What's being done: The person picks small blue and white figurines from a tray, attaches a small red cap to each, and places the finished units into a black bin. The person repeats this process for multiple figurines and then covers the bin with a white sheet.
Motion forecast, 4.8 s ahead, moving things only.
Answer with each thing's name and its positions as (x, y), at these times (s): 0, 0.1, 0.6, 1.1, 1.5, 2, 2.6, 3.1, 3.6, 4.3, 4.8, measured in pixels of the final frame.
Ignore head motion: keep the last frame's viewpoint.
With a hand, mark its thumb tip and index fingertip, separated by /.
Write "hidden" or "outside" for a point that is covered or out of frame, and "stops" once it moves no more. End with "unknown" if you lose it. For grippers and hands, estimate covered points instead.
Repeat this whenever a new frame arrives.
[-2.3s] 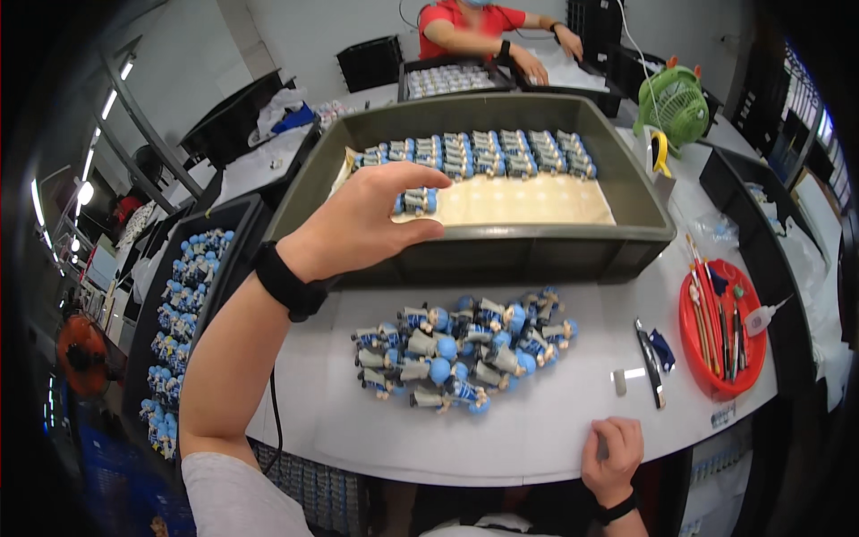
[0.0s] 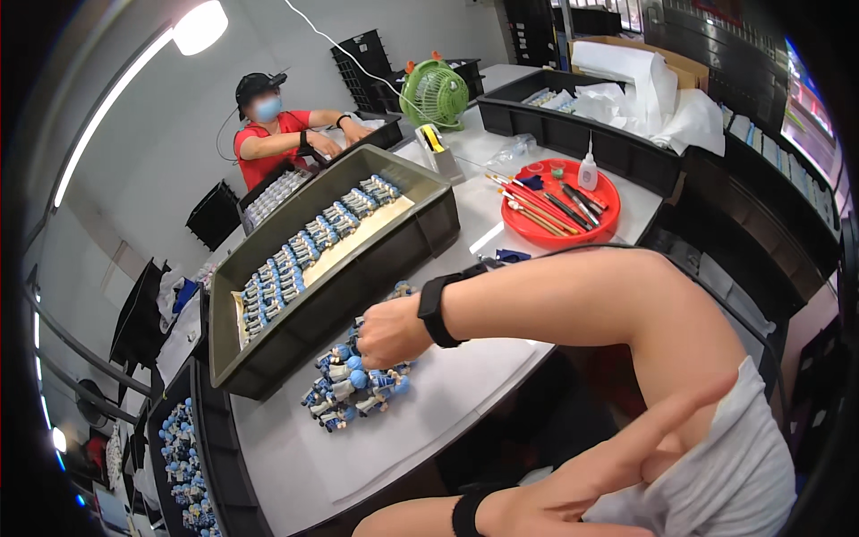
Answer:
left hand: outside/(690, 372) outside/(672, 369) outside/(602, 398) outside/(564, 401) (427, 486)/(571, 387) (406, 534)/(553, 388) outside/(593, 428) (473, 415)/(584, 338) (683, 440)/(697, 397) (551, 431)/(559, 403) (415, 342)/(413, 328)
right hand: (388, 353)/(384, 353) (367, 366)/(362, 364) (328, 378)/(322, 379) (330, 380)/(325, 383) (345, 389)/(334, 390) (337, 376)/(328, 376) (339, 375)/(330, 375) (391, 360)/(386, 358) (430, 371)/(415, 367) (478, 310)/(466, 302) (445, 378)/(439, 370)

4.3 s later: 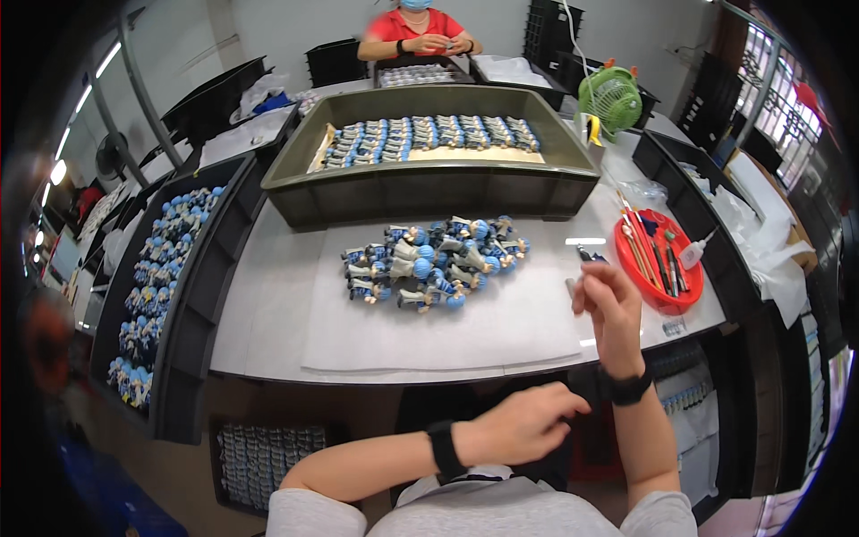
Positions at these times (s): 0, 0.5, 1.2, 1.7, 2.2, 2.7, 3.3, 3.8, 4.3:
blue-haired figurine: hidden (494, 247) (467, 315) (470, 320) (476, 314) (484, 313) (489, 318) stops
left hand: (563, 427)/(585, 407) (487, 273)/(494, 261) (448, 299)/(460, 288) (451, 304)/(465, 290) (458, 307)/(466, 288) (468, 318)/(466, 289) (471, 315)/(477, 297) (468, 324)/(462, 295) (425, 310)/(433, 291)
right hand: (582, 283)/(575, 270) (496, 321)/(494, 311) (494, 329)/(483, 312) (487, 342)/(484, 316) (489, 340)/(497, 307) (490, 340)/(502, 307) (492, 342)/(502, 311) (483, 344)/(496, 310) (497, 336)/(496, 317)

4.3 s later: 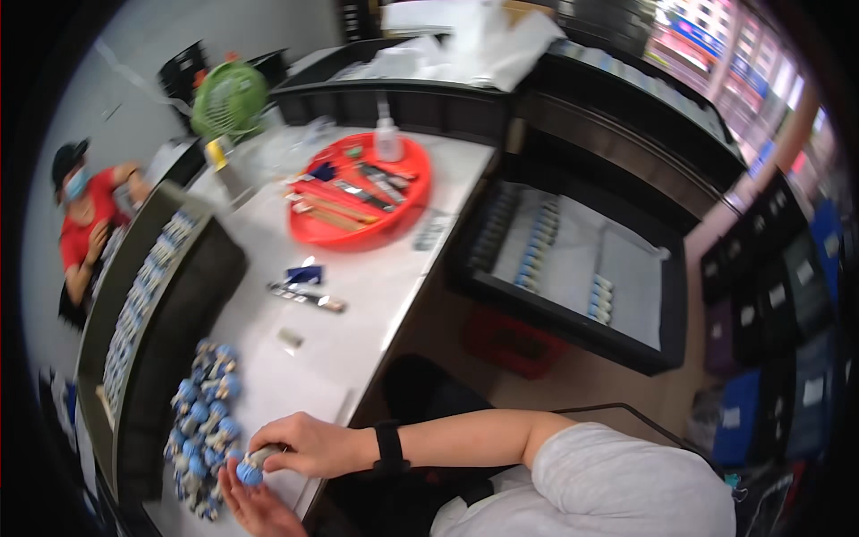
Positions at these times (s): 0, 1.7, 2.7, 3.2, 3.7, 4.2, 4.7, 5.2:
left hand: (234, 490)/(225, 466) (276, 507)/(265, 495) (244, 486)/(234, 460) (246, 481)/(237, 456) (255, 485)/(235, 463) (250, 477)/(242, 456) (254, 478)/(241, 457) (264, 487)/(234, 467)
right hand: (278, 466)/(264, 448) (382, 396)/(369, 389) (273, 467)/(257, 453) (280, 463)/(261, 448) (288, 476)/(255, 438) (295, 494)/(258, 447) (298, 497)/(261, 451) (294, 493)/(261, 454)

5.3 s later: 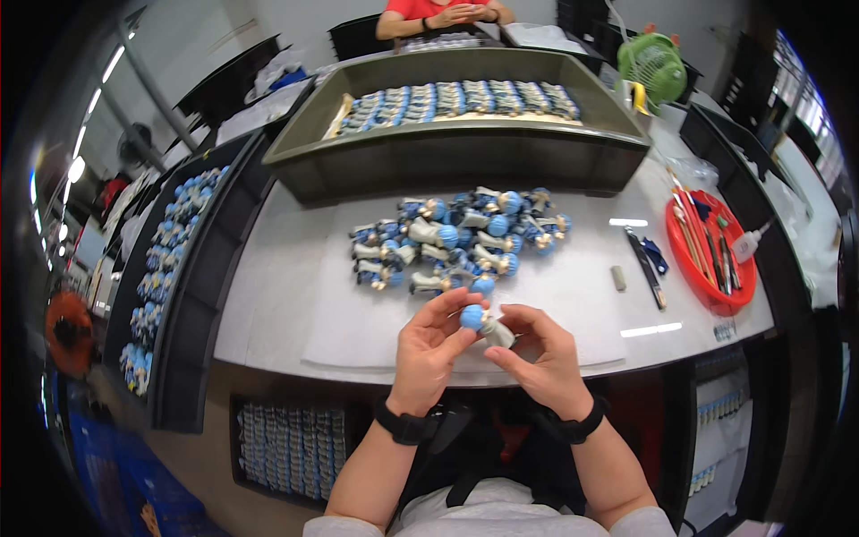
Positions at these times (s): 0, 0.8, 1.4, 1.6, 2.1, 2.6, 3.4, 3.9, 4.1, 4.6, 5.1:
blue-haired figurine: (486, 325) (737, 447) hidden hidden hidden hidden hidden hidden hidden hidden hidden
blue-haired figurine: hidden hidden hidden hidden (508, 201) (497, 326) (494, 321) (492, 322) (489, 323) (494, 318) (486, 313)
left hand: (470, 331)/(464, 288) (425, 308)/(429, 284) (434, 317)/(433, 293) (483, 305)/(488, 289) (504, 212)/(513, 194) (487, 303)/(494, 278) (467, 306)/(475, 287) (470, 310)/(477, 287) (475, 317)/(475, 290) (480, 321)/(482, 288) (465, 304)/(471, 284)
right hand: (491, 353)/(503, 311) (737, 450)/(741, 447) (707, 475)/(708, 475) (722, 470)/(730, 466) (721, 379)/(730, 354) (546, 351)/(542, 324) (502, 353)/(504, 315) (511, 346)/(512, 310) (507, 350)/(515, 306) (504, 350)/(518, 303) (500, 361)/(515, 305)

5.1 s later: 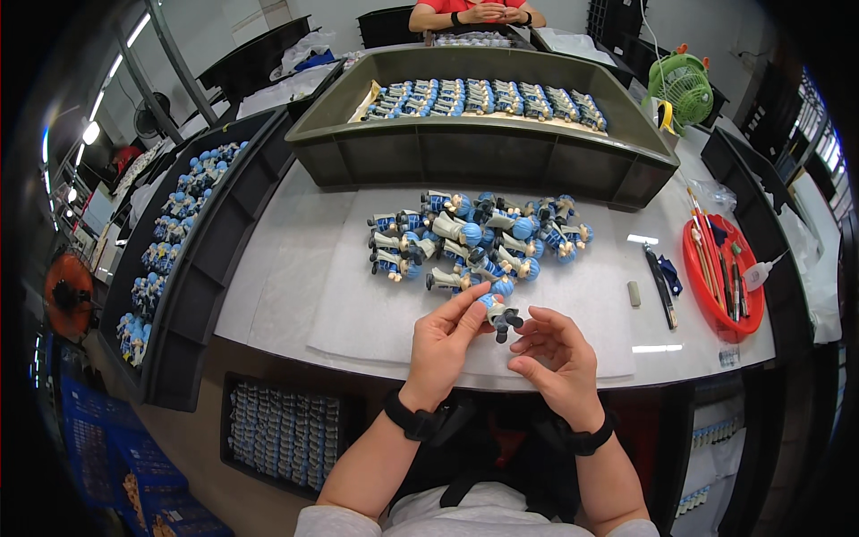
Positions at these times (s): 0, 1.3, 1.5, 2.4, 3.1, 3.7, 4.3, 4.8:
blue-haired figurine: (499, 315) (728, 482) (703, 496) hidden hidden hidden hidden hidden
blue-haired figurine: (493, 277) (493, 277) (493, 277) (493, 277) (518, 265) (514, 326) (507, 330) (509, 333)
left hand: (480, 304)/(488, 285) (448, 300)/(457, 289) (443, 299)/(450, 288) (506, 341)/(513, 325) (497, 296)/(522, 291) (496, 320)/(503, 291) (482, 318)/(494, 295) (483, 318)/(497, 297)
right hand: (509, 365)/(530, 310) (723, 485)/(726, 484) (704, 502)/(707, 500) (747, 422)/(751, 410) (532, 335)/(530, 314) (514, 365)/(528, 319) (514, 366)/(527, 316) (533, 352)/(533, 317)

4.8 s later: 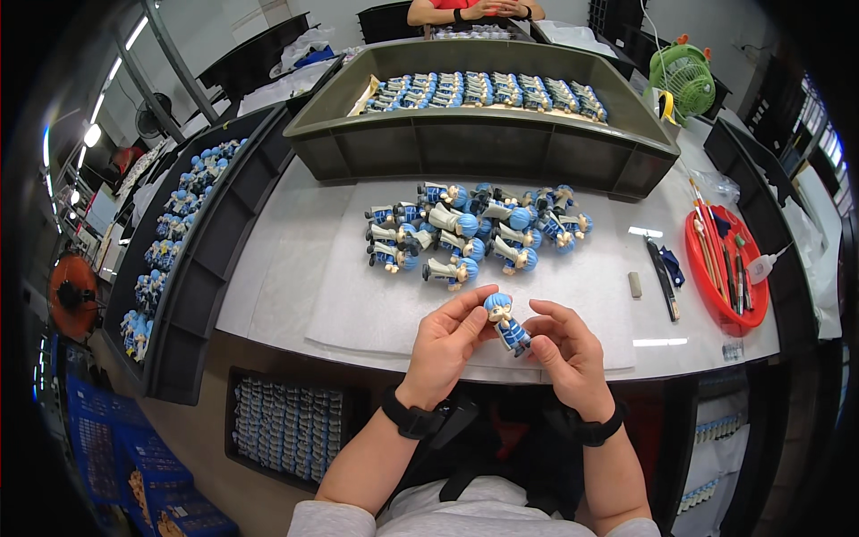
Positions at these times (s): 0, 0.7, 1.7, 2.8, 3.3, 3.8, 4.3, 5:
blue-haired figurine: (507, 324) (508, 320) (506, 316) (759, 397) (711, 490) hidden hidden hidden
blue-haired figurine: (507, 213) (507, 213) (507, 213) (507, 213) (507, 213) (507, 213) (507, 213) (528, 274)
left hand: (481, 308)/(495, 287) (487, 320)/(493, 284) (487, 311)/(493, 284) (463, 312)/(463, 286) (465, 321)/(468, 303) (485, 337)/(490, 320) (533, 255)/(541, 239) (505, 250)/(528, 220)
right hand: (532, 342)/(532, 307) (512, 359)/(531, 303) (513, 362)/(531, 307) (753, 408)/(761, 397) (709, 497)/(714, 495) (715, 490)/(720, 490) (767, 412)/(773, 396) (590, 352)/(586, 317)

